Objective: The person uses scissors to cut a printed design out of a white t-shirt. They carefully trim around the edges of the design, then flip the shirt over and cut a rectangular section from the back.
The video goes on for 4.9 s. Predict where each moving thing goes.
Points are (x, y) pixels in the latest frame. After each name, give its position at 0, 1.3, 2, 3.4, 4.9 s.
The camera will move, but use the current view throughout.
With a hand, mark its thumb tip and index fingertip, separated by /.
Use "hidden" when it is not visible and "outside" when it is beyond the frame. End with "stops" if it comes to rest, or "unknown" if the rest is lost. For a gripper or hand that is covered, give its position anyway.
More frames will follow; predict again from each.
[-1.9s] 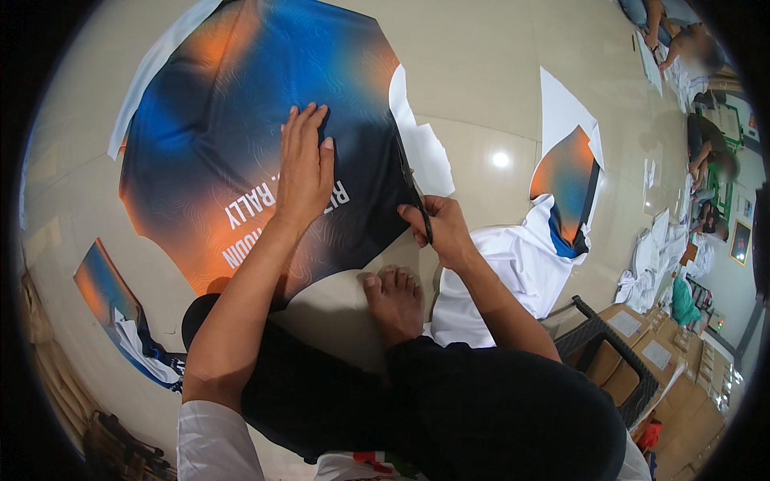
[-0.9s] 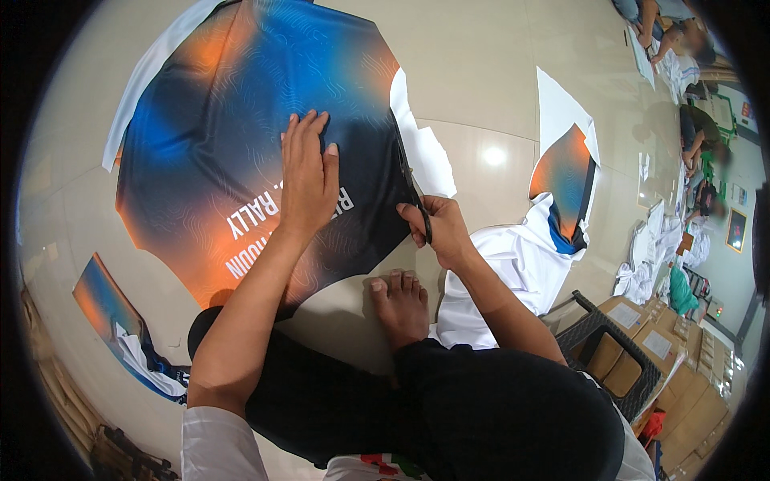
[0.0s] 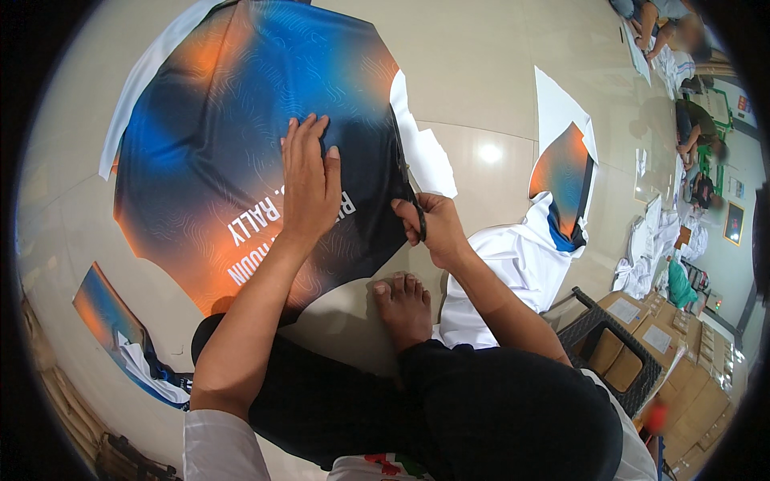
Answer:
black scissors: (409, 182) (401, 175) (394, 168) (386, 156) (381, 142)
right hand: (395, 202)/(405, 217) (384, 196)/(395, 210) (378, 186)/(388, 203) (367, 176)/(372, 189) (360, 159)/(366, 176)

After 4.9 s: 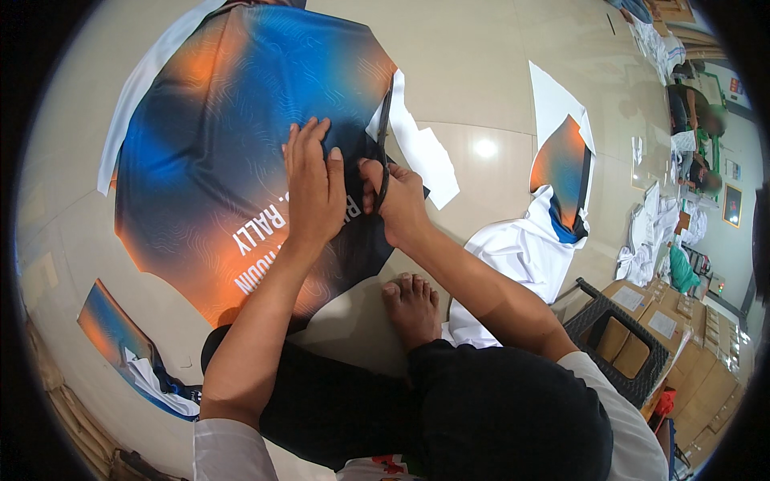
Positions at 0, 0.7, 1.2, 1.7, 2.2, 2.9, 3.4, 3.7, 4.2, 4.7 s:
black scissors: (381, 144) (377, 141) (376, 134) (374, 133) (371, 131) (370, 128) stops
right hand: (362, 162)/(369, 179) (354, 158)/(360, 170) (355, 148)/(359, 165) (354, 148)/(357, 163) (352, 138)/(352, 155) (350, 135)/(350, 150) stops

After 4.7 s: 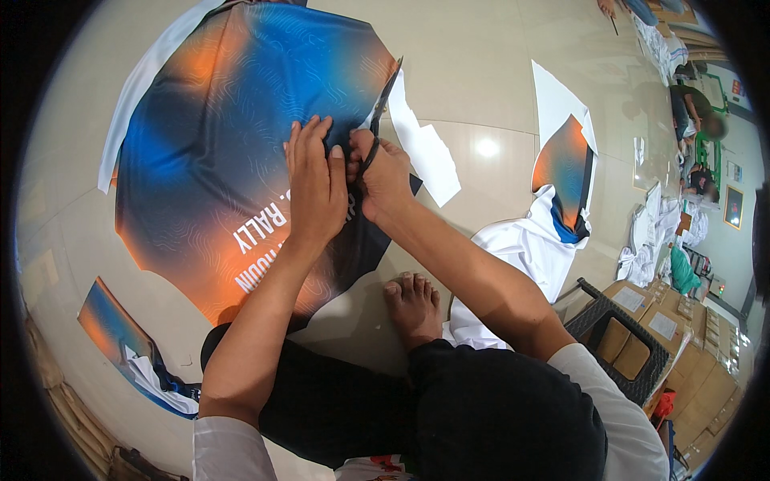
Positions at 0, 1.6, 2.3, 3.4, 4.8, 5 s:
black scissors: (375, 123) (565, 222) (580, 230) (665, 336) (616, 340) (616, 340)
blue-orange printed jersey panel with lettering: hidden (186, 180) (93, 421) (133, 384) stops
white fabric with blue-orange sleeve print: (540, 234) (540, 234) (540, 234) (540, 234) (412, 171) (419, 173)
small white fabric offcut: (426, 147) (426, 147) hidden (595, 229) (603, 240) (603, 240)
right hand: (355, 130)/(355, 144) (474, 176)/(480, 168) (484, 170)/(489, 172) (592, 244)/(582, 242) (465, 247)/(471, 246) (392, 259)/(399, 249)

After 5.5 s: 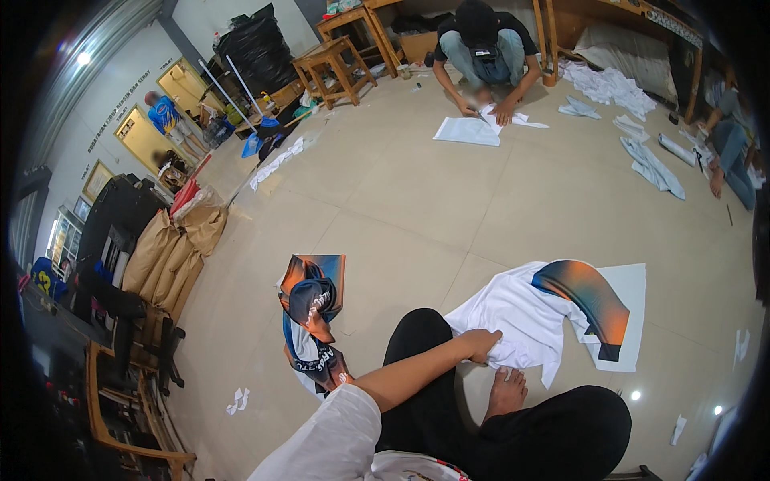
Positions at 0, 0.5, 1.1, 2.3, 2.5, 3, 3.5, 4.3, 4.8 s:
white fabric with blue-orange sleeve print: (545, 313) (544, 316) (568, 303) (581, 288) (580, 298) (623, 172) (594, 276) (582, 302) (587, 308)
left hand: (485, 366)/(494, 342) (473, 380)/(478, 372) (532, 252)/(542, 236) (515, 319)/(519, 335) (517, 347)/(519, 357) (607, 89)/(605, 89) (523, 240)/(523, 231) (460, 365)/(462, 363) (450, 388)/(454, 387)
right hand: (502, 373)/(512, 372) (551, 376)/(567, 369) (574, 384)/(579, 381) (577, 406)/(576, 398) (570, 398)/(565, 390) (725, 139)/(716, 126) (624, 315)/(617, 309) (548, 430)/(548, 423) (525, 467)/(530, 448)

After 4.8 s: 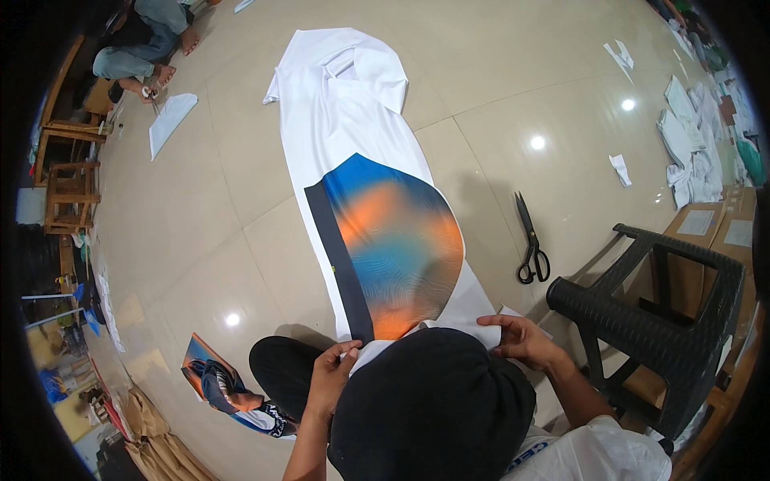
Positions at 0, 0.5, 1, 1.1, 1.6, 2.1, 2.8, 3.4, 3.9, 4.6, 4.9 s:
white fabric with blue-orange sleeve print: (369, 183) (366, 183) (356, 163) stops
left hand: (354, 351)/(359, 343) (342, 352)/(345, 333) (304, 201)/(305, 201) (304, 196)/(304, 196) (295, 184)/(296, 188) (292, 184)/(290, 188) (277, 150)/(272, 157) (296, 161)/(286, 155) (341, 150)/(334, 122) (297, 163)/(294, 152) (288, 158)/(286, 162)
right hand: (494, 351)/(480, 328) (486, 292)/(484, 278) (408, 147)/(415, 140) (407, 146)/(413, 138) (411, 135)/(416, 128) (413, 132)/(419, 123) (406, 105)/(415, 97) (410, 118)/(414, 109) (386, 123)/(389, 120) (402, 99)/(407, 94) (403, 102)/(405, 99)

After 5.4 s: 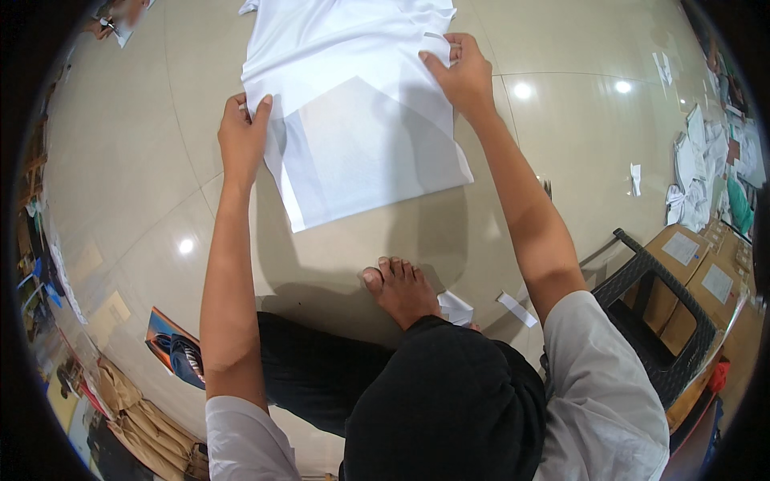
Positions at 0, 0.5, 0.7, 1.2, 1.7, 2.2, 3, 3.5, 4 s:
left hand: (269, 98)/(254, 104) (287, 170)/(282, 176) (285, 178)/(285, 187) (282, 184)/(286, 191) (283, 186)/(286, 197) (282, 178)/(281, 192) (259, 123)/(258, 133) stops
right hand: (425, 58)/(448, 42) (430, 99)/(454, 76) (433, 118)/(455, 96) (439, 124)/(456, 103) (441, 129)/(458, 109) (437, 120)/(460, 103) (431, 66)/(458, 49) stops

